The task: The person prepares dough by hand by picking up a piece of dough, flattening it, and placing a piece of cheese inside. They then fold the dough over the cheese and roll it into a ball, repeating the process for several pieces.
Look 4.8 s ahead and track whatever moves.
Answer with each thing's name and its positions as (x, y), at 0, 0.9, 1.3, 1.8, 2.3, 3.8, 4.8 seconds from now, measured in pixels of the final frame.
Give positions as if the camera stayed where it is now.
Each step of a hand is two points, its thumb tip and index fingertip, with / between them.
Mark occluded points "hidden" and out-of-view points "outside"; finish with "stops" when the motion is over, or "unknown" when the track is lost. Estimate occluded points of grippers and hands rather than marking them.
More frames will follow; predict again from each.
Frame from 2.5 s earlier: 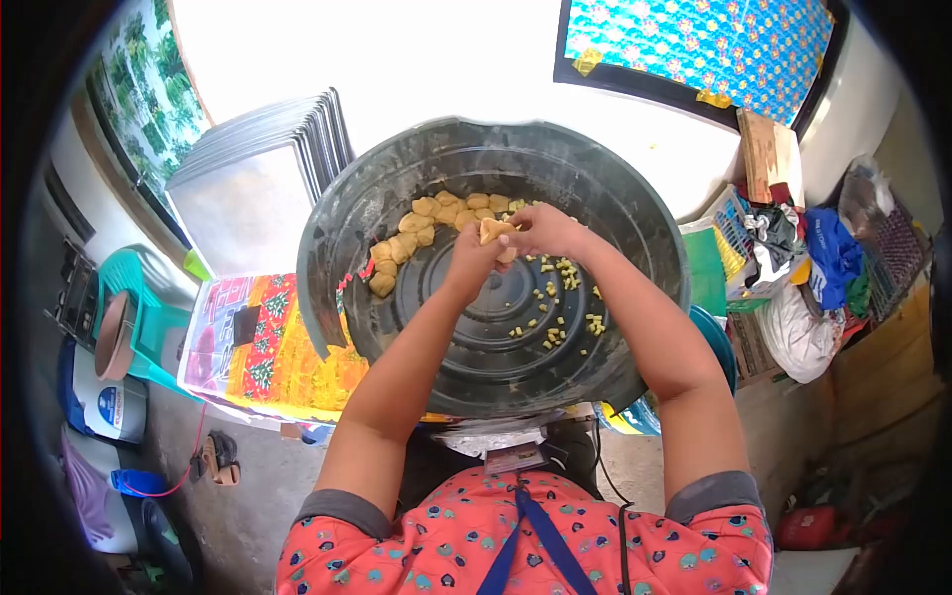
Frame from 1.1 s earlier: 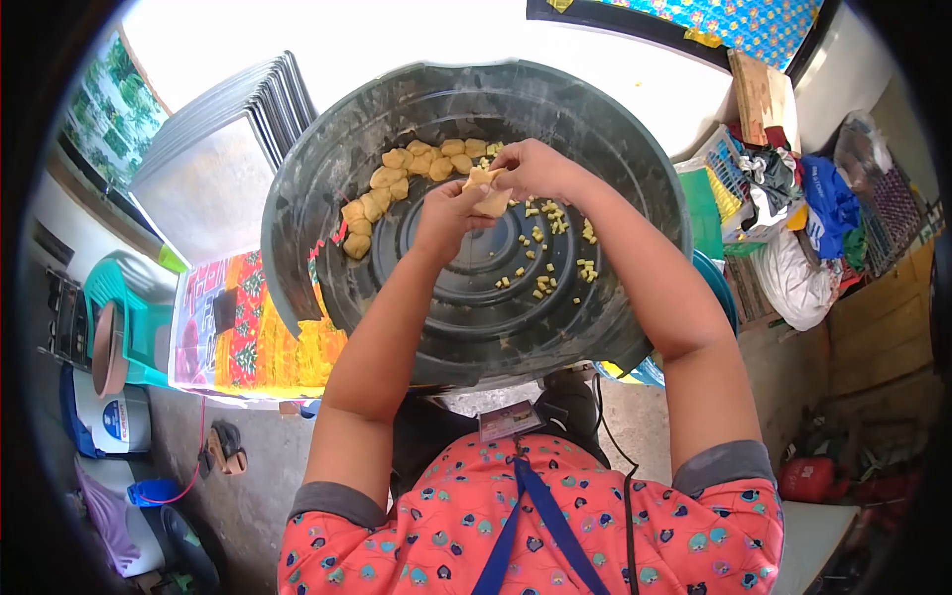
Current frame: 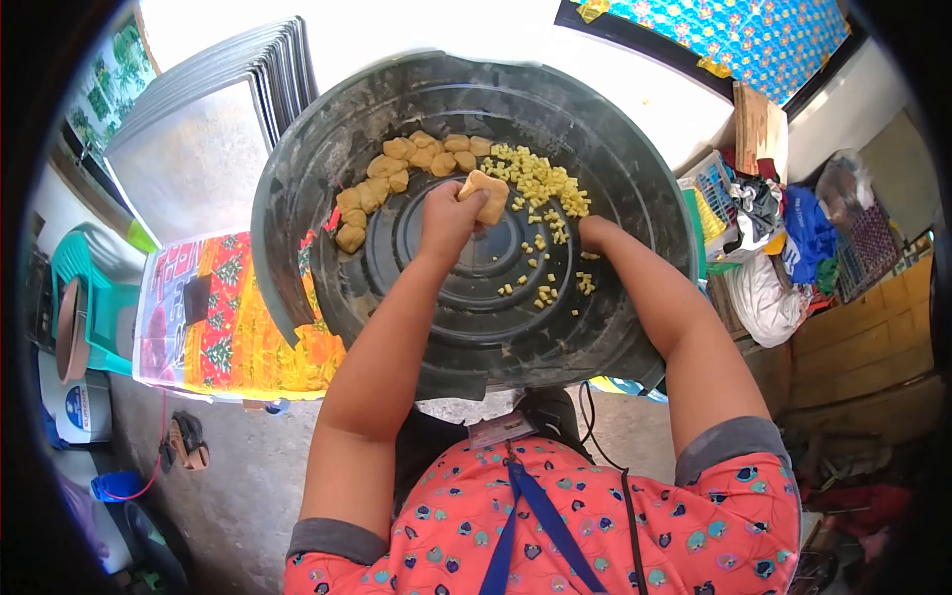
tan dough piece: (486, 195) (475, 211) (476, 209) (487, 217) (505, 218) (497, 202) (500, 204)
left hand: (486, 192)/(482, 196) (475, 206)/(472, 200) (474, 204)/(474, 199) (483, 211)/(482, 207) (501, 212)/(507, 207) (499, 201)/(503, 194) (492, 201)/(496, 191)
right hand: (584, 247)/(588, 241) (583, 250)/(584, 241) (590, 258)/(586, 249) (565, 215)/(570, 207) (510, 227)/(521, 215) (502, 205)/(509, 189) (511, 205)/(499, 189)

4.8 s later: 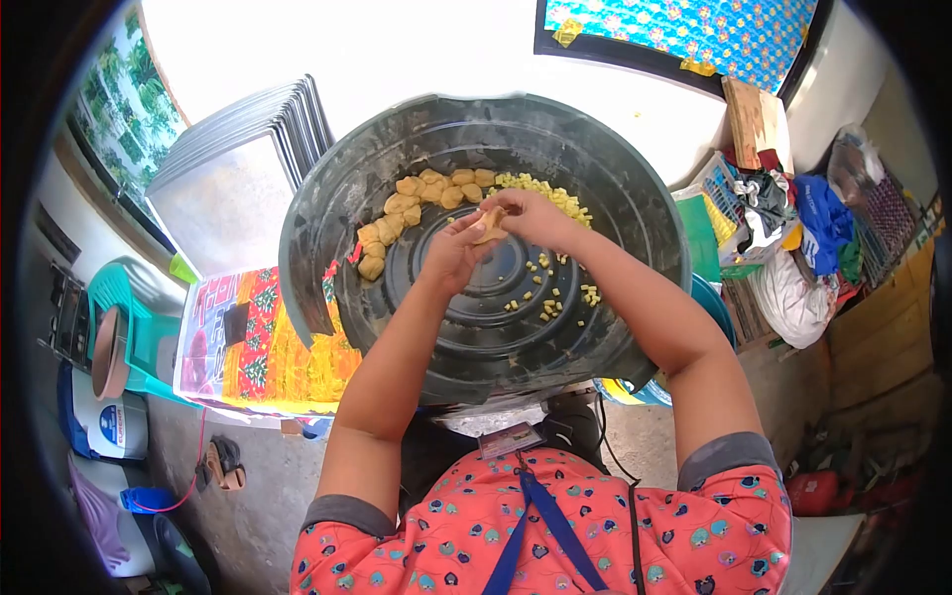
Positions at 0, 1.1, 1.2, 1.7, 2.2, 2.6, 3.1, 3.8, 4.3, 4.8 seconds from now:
tan dough piece: (489, 225) (478, 207) (485, 207) (489, 209) (486, 215) (474, 209) (489, 209) (498, 218) (487, 208) (495, 217)
left hand: (482, 223)/(487, 214) (479, 211)/(484, 201) (488, 215)/(486, 201) (489, 216)/(493, 199) (490, 222)/(501, 207) (485, 214)/(474, 191) (478, 211)/(488, 207) (494, 226)/(492, 215) stops
right hand: (497, 224)/(487, 212) (498, 200)/(488, 187) (502, 196)/(495, 182) (496, 217)/(494, 209) (493, 222)/(494, 217) (500, 211)/(500, 211) (499, 215)/(495, 205) (494, 214)/(496, 216) (500, 222)/(488, 202) (504, 220)/(496, 201)

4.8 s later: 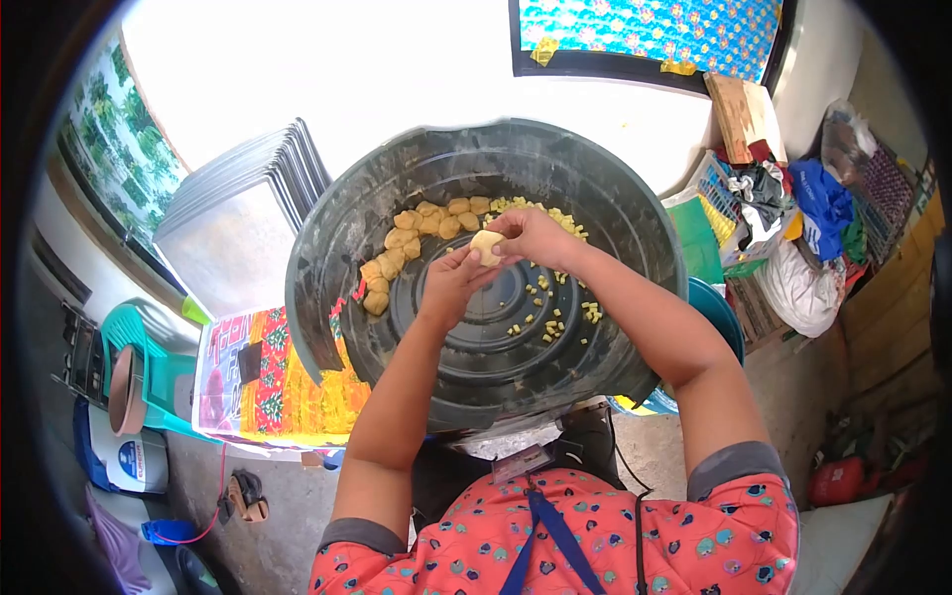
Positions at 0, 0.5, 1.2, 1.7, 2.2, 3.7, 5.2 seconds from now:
tan dough piece: (486, 247) (473, 240) (491, 232) (495, 243) (490, 248) (488, 256) (485, 268)
left hand: (477, 251)/(488, 244) (469, 249)/(471, 238) (483, 251)/(477, 238) (482, 254)/(493, 260) (477, 254)/(487, 253) (475, 253)/(482, 248) (498, 268)/(488, 264)
right hand: (495, 249)/(486, 231) (490, 246)/(490, 246) (497, 219)/(494, 229) (494, 238)/(492, 242) (498, 256)/(495, 248) (502, 248)/(500, 251) (495, 271)/(502, 272)

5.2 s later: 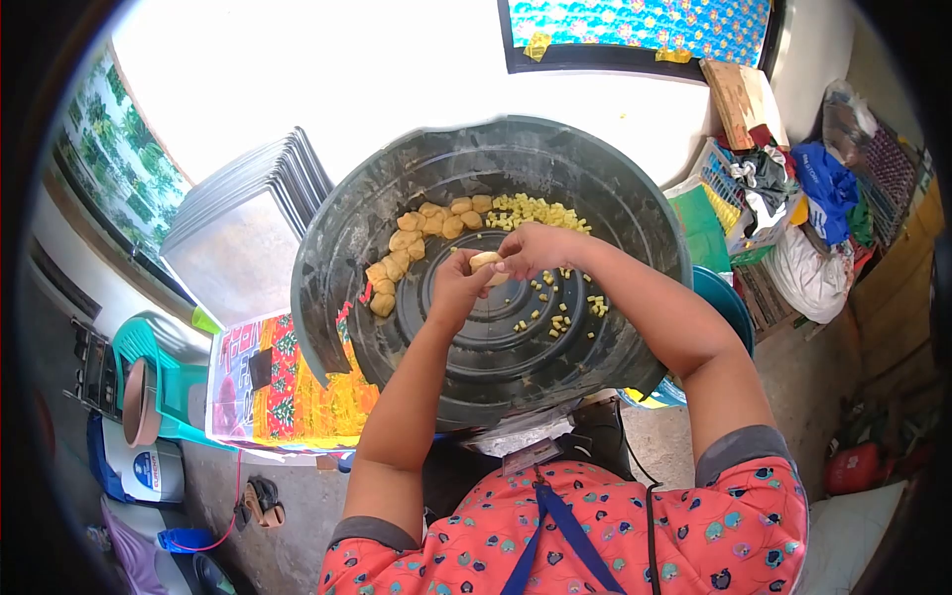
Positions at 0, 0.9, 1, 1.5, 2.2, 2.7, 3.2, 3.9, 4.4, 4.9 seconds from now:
tan dough piece: (486, 265) (490, 267) (490, 267) (492, 269) (495, 252) (574, 167) (694, 331) hidden hidden hidden
left hand: (499, 265)/(490, 261) (499, 268)/(491, 265) (500, 268)/(492, 265) (502, 272)/(495, 268) (490, 260)/(488, 253) (468, 259)/(456, 241) (462, 305)/(450, 289) (425, 293)/(421, 295) (442, 308)/(427, 303) (446, 323)/(431, 314)
right hand: (496, 267)/(503, 268) (502, 272)/(507, 271) (503, 272)/(507, 271) (504, 276)/(509, 273) (502, 264)/(498, 259) (581, 163)/(575, 154) (741, 270)/(748, 260) (568, 200)/(561, 175) (575, 203)/(564, 193) (550, 223)/(549, 223)

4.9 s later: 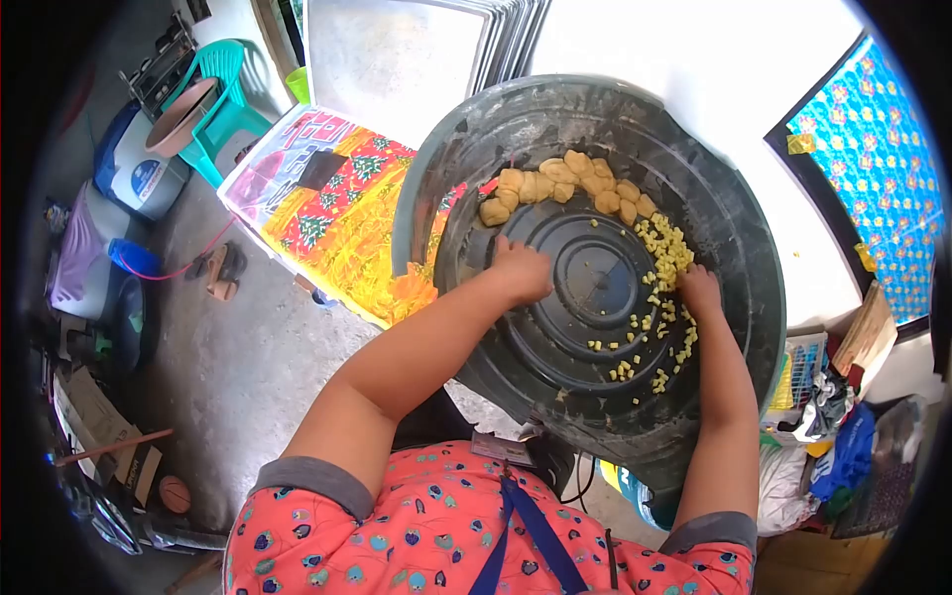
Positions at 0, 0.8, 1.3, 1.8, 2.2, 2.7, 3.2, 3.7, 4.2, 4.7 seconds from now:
tan dough piece: (494, 211) (494, 211) hidden hidden hidden (593, 183) (621, 228) (636, 245) (639, 262) (641, 269)
small yellow cheese cube: hidden (719, 228) (740, 227) (739, 234) (729, 238) (734, 225) (679, 241) (660, 247) (658, 234) (658, 244)
left hand: (546, 290)/(536, 267) (582, 297)/(570, 274) (531, 185)/(527, 167) (526, 187)/(519, 170) (527, 190)/(528, 174) (595, 171)/(598, 178) (624, 227)/(631, 215) (634, 236)/(634, 234) (636, 260)/(643, 255) (636, 251)/(645, 259)
right hand: (687, 284)/(684, 281) (721, 228)/(722, 223) (746, 231)/(746, 223) (745, 239)/(743, 230) (736, 243)/(734, 234) (742, 231)/(738, 220) (691, 246)/(687, 235) (670, 254)/(664, 242) (671, 241)/(663, 229) (668, 250)/(663, 238)

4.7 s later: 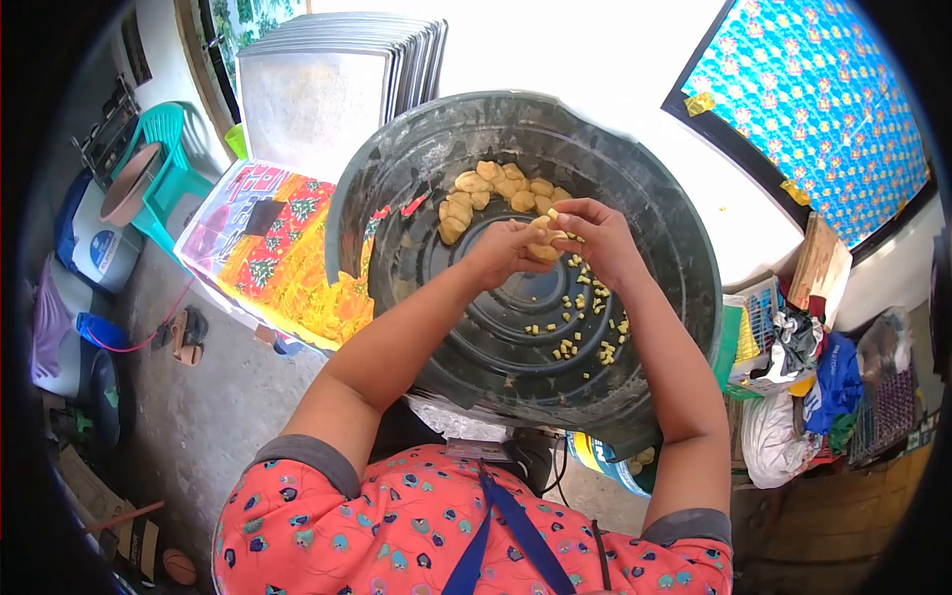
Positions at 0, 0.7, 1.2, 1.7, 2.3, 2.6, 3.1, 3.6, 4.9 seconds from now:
tan dough piece: (544, 241) (535, 233) (539, 249) (538, 252) (547, 243) (546, 243) (554, 244) (561, 232) (554, 236)
small yellow cheese cube: (553, 214) (561, 206) (555, 208) (542, 242) hidden hidden hidden hidden hidden
left hand: (539, 227)/(551, 235) (540, 232)/(549, 228) (536, 253)/(553, 244) (533, 256)/(556, 245) (537, 231)/(561, 236) (537, 226)/(564, 236) (552, 243)/(562, 233) (550, 231)/(557, 217) (551, 254)/(553, 211)
right hand: (563, 217)/(559, 209) (573, 208)/(566, 202) (566, 211)/(560, 204) (555, 250)/(550, 240) (567, 252)/(562, 245) (566, 250)/(564, 237) (561, 248)/(564, 229) (568, 232)/(572, 230) (552, 256)/(551, 237)

